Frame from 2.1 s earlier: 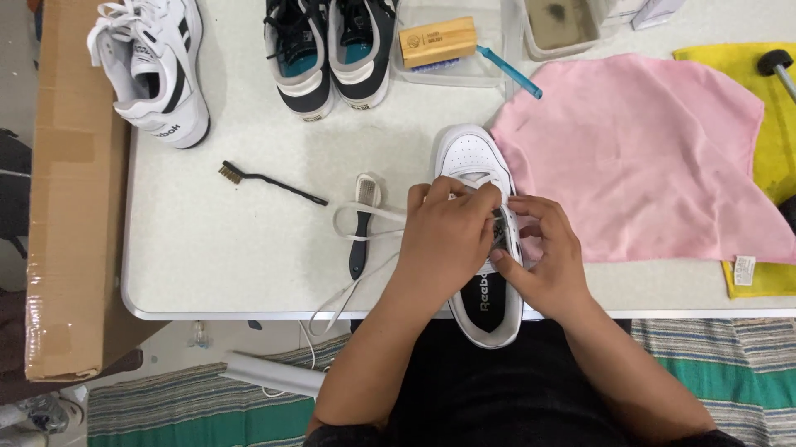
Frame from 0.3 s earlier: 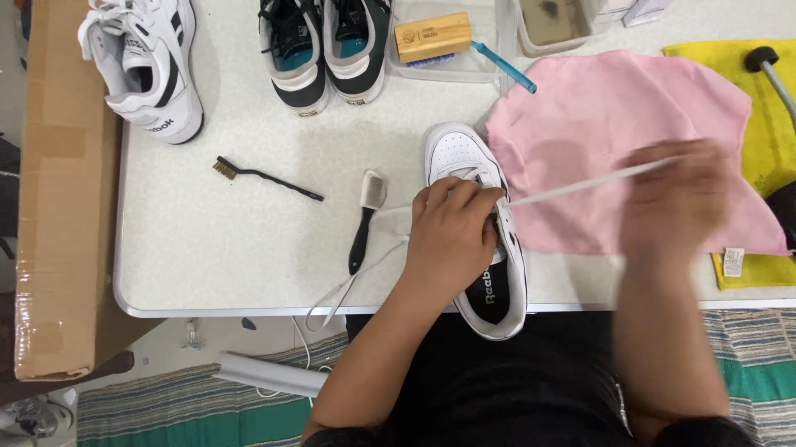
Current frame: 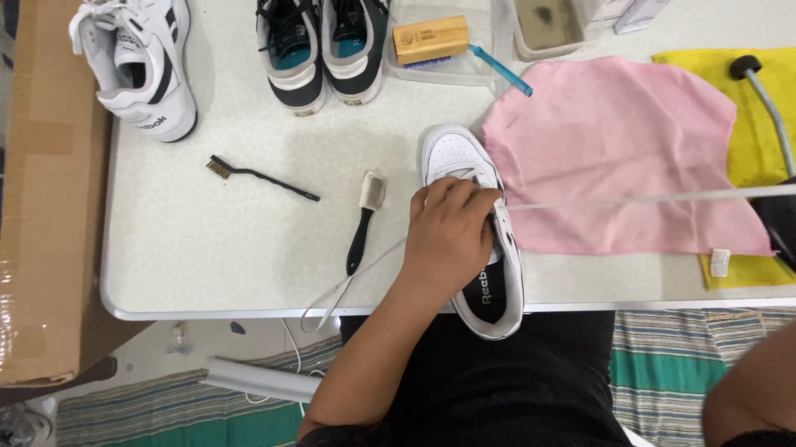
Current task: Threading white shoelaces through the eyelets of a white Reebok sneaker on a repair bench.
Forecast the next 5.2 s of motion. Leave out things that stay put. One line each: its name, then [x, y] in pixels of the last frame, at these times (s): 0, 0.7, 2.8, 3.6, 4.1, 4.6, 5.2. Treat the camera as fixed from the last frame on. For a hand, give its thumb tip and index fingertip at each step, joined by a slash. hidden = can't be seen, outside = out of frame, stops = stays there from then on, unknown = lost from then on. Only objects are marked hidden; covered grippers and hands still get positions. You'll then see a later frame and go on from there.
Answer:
white Reebok sneaker: [473, 231] [471, 234] [473, 230] [459, 239] stops
white shoelace: [494, 201] [491, 194] [470, 203] [462, 201] stops
left hand: [480, 222]/[497, 198] [480, 231]/[487, 208] [258, 272]/[272, 269] [444, 235]/[435, 229] [446, 235]/[442, 225] [448, 237]/[440, 225] [444, 227]/[441, 220]

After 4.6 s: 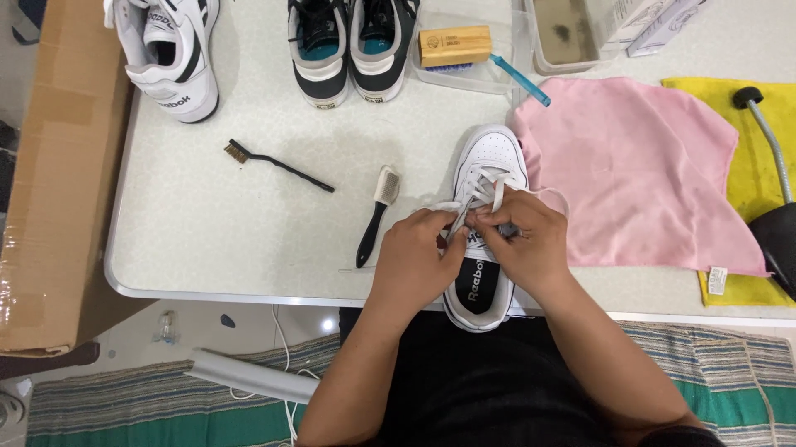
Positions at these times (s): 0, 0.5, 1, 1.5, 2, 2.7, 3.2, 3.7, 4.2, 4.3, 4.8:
left hand: [465, 228]/[457, 217] [463, 217]/[459, 212] [435, 211]/[434, 214] [182, 264]/[180, 260] [138, 352]/[175, 299] [480, 222]/[478, 226] [451, 232]/[457, 223] [449, 225]/[446, 229] [450, 221]/[451, 229] [450, 225]/[453, 224] [449, 225]/[457, 223]
right hand: [471, 217]/[481, 223] [470, 223]/[473, 223] [493, 243]/[517, 219] [505, 256]/[530, 233] [505, 255]/[527, 234] [502, 255]/[524, 235] [500, 245]/[501, 221] [479, 221]/[482, 222] [475, 226]/[475, 229] stops

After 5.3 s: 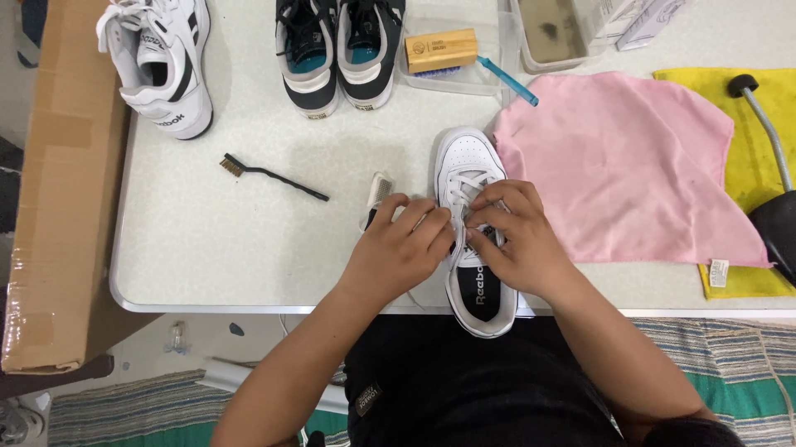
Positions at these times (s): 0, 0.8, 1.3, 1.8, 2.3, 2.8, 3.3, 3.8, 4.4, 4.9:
white shoelace: [463, 199] [463, 201] [464, 201] [465, 199] [485, 203] [510, 204] [496, 203] [499, 195] [490, 187] [498, 208]
left hand: [447, 226]/[447, 227] [442, 232]/[436, 228] [447, 231]/[447, 228] [452, 230]/[453, 225] [475, 215]/[473, 220] [507, 201]/[516, 197] [466, 231]/[477, 207] [461, 217]/[473, 211] [459, 233]/[466, 194] [467, 216]/[472, 213]
right hand: [467, 233]/[470, 230] [465, 233]/[467, 224] [466, 231]/[467, 226] [478, 219]/[479, 232] [506, 204]/[494, 211] [474, 227]/[478, 225] [514, 198]/[515, 194] [552, 182]/[570, 143] [492, 191]/[492, 191] [562, 160]/[555, 168]

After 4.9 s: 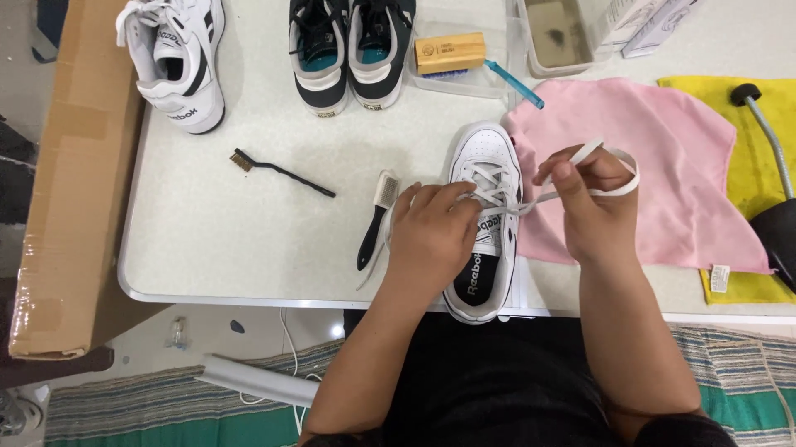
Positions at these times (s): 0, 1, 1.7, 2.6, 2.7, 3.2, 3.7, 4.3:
white shoelace: [501, 205] [474, 193] [470, 186] [462, 204] [463, 201] [465, 209] [461, 211] [474, 214]
left hand: [470, 212]/[476, 210] [456, 210]/[459, 210] [442, 201]/[446, 206] [295, 259]/[288, 251] [369, 243]/[364, 233] [418, 231]/[423, 234] [422, 214]/[428, 214] [247, 208]/[270, 230]
right hand: [565, 159]/[557, 168] [468, 236]/[477, 204] [447, 240]/[457, 200] [495, 235]/[529, 188] [498, 245]/[529, 197] [500, 254]/[536, 201] [537, 244]/[548, 224] [547, 242]/[551, 230]

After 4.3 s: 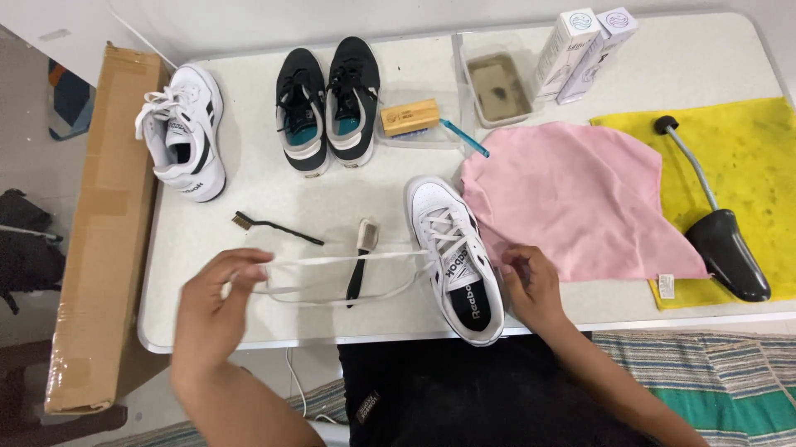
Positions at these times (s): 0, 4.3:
left hand: [246, 260]/[265, 275] [572, 280]/[581, 247]
right hand: [504, 264]/[507, 253] [643, 284]/[632, 270]

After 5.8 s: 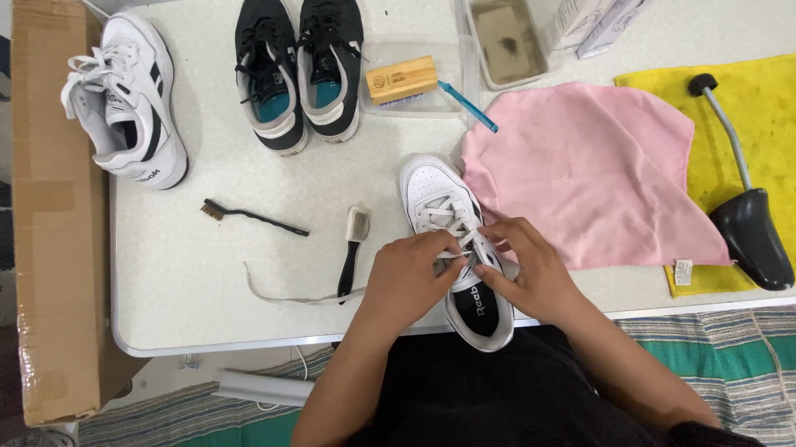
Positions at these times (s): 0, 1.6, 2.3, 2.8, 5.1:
white Reebok sneaker: [458, 251] [458, 248] [458, 250] [465, 249] [520, 241]
white shoelace: [453, 232] [453, 219] [462, 228] [466, 232] [515, 225]
left hand: [460, 257]/[462, 250] [471, 244]/[473, 235] [465, 252]/[460, 223] [461, 280]/[425, 221] [472, 244]/[477, 239]
right hand: [476, 267]/[480, 231] [489, 239]/[480, 233] unknown

